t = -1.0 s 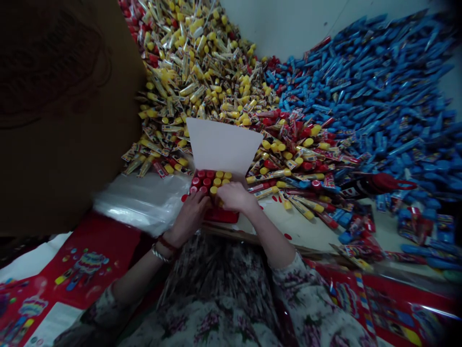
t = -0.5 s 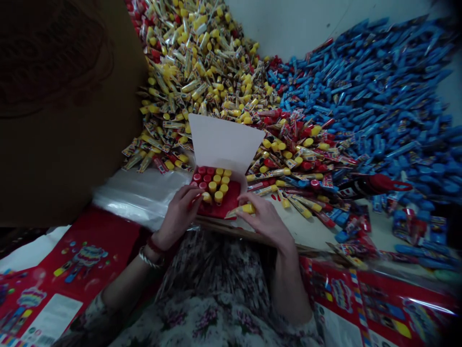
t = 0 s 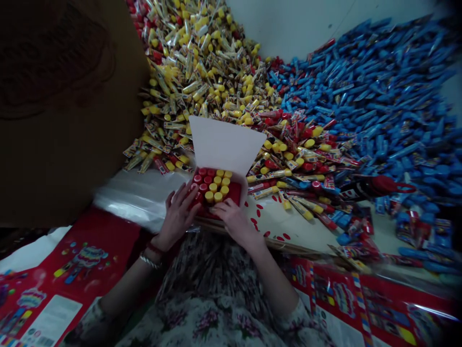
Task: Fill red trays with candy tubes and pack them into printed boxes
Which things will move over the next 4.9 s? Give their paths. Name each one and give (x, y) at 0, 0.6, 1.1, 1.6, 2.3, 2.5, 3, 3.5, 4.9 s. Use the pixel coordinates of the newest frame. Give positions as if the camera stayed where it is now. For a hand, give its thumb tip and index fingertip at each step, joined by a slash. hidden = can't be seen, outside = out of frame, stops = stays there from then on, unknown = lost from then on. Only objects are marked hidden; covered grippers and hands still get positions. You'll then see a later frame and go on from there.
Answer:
yellow candy tube: (215, 206) (210, 195) (207, 208) stops
yellow candy tube: hidden hidden (264, 194) (264, 194) (268, 202) (269, 205) (204, 218) (215, 212) (217, 212)
yellow candy tube: hidden hidden (281, 202) (282, 203) (280, 209) (284, 214) (280, 212) (281, 224) (281, 224)
left hand: (198, 203)/(200, 188) (156, 203)/(148, 188) (210, 232)/(211, 217) (208, 226)/(210, 225) (269, 199)/(272, 194) (273, 208)/(278, 200) (209, 222)/(209, 212) (211, 220)/(220, 214) (202, 204)/(204, 187)
right hand: (223, 215)/(212, 214) (205, 211)/(201, 211) (257, 216)/(257, 210) (278, 201)/(282, 197) (278, 213)/(282, 205) (283, 216)/(285, 211) (277, 213)/(277, 207) (226, 218)/(219, 212) (221, 211)/(230, 192)

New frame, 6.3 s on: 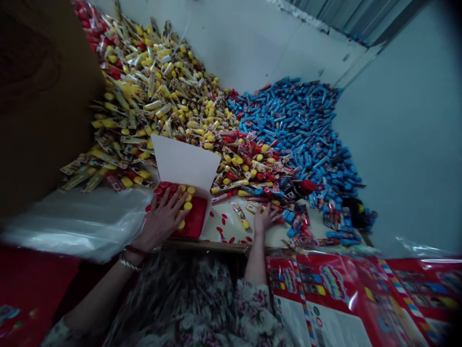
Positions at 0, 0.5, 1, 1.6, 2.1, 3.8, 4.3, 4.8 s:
right hand: (262, 204)/(266, 202) (260, 202)/(259, 197) (239, 193)/(251, 186) (268, 212)/(272, 207) (245, 206)/(251, 199) unknown

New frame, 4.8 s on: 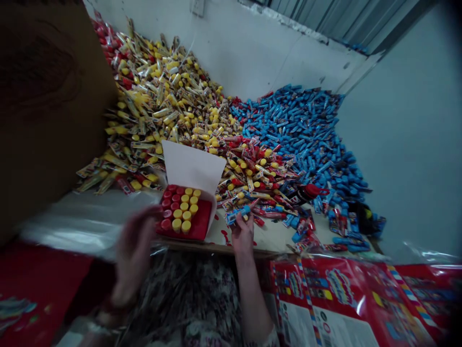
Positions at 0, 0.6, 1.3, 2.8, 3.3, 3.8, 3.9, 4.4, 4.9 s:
blue candy tube: (239, 214) (222, 225) (204, 226) (252, 221) (259, 224) (262, 227) (260, 233) stops
stack of flat red sheets: hidden hidden hidden (20, 307) (102, 207) stops
left hand: (177, 224)/(178, 210) (211, 240)/(214, 218) (204, 229)/(202, 214) (81, 277)/(111, 255) (108, 208)/(118, 219) (119, 243)/(94, 228) (143, 234)/(129, 218) (148, 198)/(145, 187) (177, 206)/(178, 190)
right hand: (239, 213)/(246, 206) (237, 224)/(243, 218) (228, 222)/(233, 214) (256, 212)/(259, 211) (265, 216)/(271, 213) (269, 217)/(272, 215) (269, 219)/(271, 218) (221, 223)/(223, 210) (186, 210)/(194, 191)

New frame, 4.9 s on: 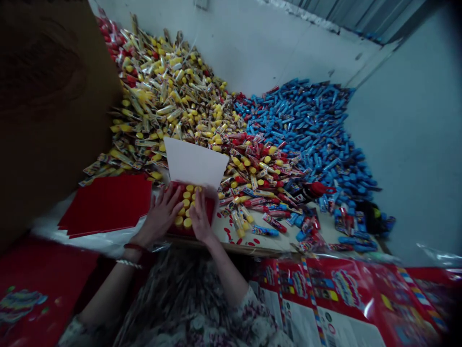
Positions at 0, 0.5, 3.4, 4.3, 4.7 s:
blue candy tube: (265, 231) (268, 229) (208, 192) stops
left hand: (181, 203)/(182, 187) (242, 242)/(252, 239) (197, 205)/(205, 191) (341, 315)/(342, 260) (246, 235)/(255, 229)
right hand: (190, 207)/(197, 189) (270, 224)/(284, 226) (270, 204)/(267, 201) unknown

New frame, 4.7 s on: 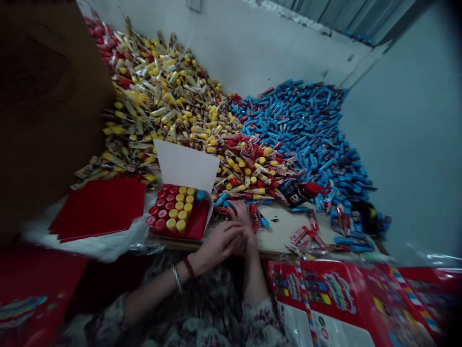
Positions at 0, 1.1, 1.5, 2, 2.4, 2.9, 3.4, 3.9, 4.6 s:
blue candy tube: (221, 200) (220, 197) (210, 203) (194, 202) (194, 202) hidden hidden hidden hidden
blue candy tube: (230, 205) (272, 204) (253, 206) (210, 201) hidden hidden hidden (207, 200) (207, 198)
left hand: (238, 238)/(247, 231) (233, 203)/(229, 191) (212, 205)/(214, 199) (194, 207)/(197, 204) (191, 210)/(195, 211) (190, 207)/(196, 208) (191, 201)/(196, 204) (191, 206)/(197, 208) (205, 205)/(204, 199)
right hand: (229, 207)/(230, 201) (266, 207)/(284, 202) (250, 205)/(257, 202) (209, 203)/(207, 200) (214, 204)/(207, 198) (216, 204)/(206, 200) (208, 197)/(203, 200) (212, 202)/(206, 193) (263, 219)/(262, 211)

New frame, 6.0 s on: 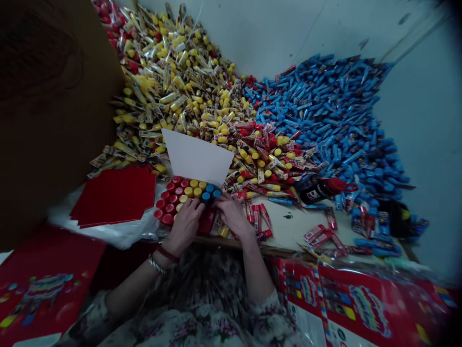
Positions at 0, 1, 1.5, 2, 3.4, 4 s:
blue candy tube: (280, 201) (280, 201) (279, 203) (228, 214) (210, 208) (210, 208)
left hand: (199, 211)/(204, 210) (202, 204)/(207, 205) (202, 208)/(204, 209) (203, 207)/(211, 199) (199, 208)/(203, 194) (201, 199)/(204, 195)
right hand: (224, 209)/(211, 208) (283, 205)/(288, 199) (281, 202)/(288, 203) (227, 215)/(226, 207) unknown

